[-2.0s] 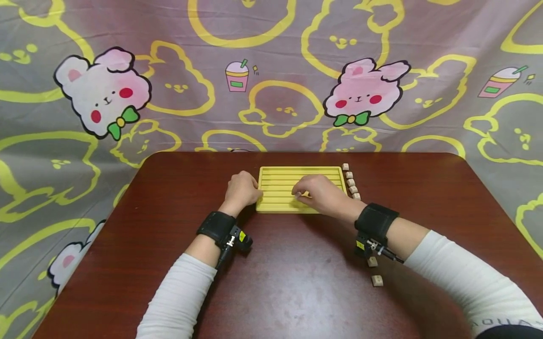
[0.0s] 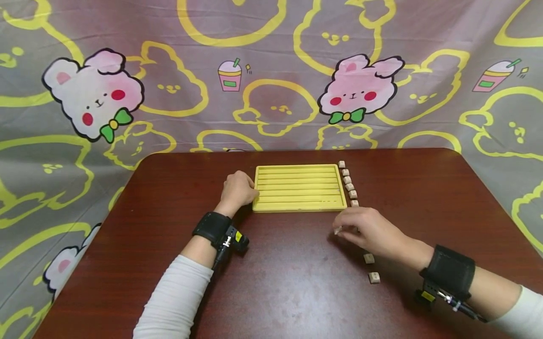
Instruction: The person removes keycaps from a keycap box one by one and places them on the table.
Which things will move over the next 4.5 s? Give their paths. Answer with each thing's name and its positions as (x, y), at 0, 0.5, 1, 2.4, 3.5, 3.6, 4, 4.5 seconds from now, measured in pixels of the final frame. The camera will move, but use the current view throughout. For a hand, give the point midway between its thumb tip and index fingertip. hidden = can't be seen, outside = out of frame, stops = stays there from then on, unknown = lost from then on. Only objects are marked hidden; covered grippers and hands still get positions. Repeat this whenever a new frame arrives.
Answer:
small beige keycap: (337, 231) (347, 241) (357, 252) (373, 278) (378, 296) stops
right hand: (321, 231) (332, 240) (340, 248) (357, 280) (361, 293) stops

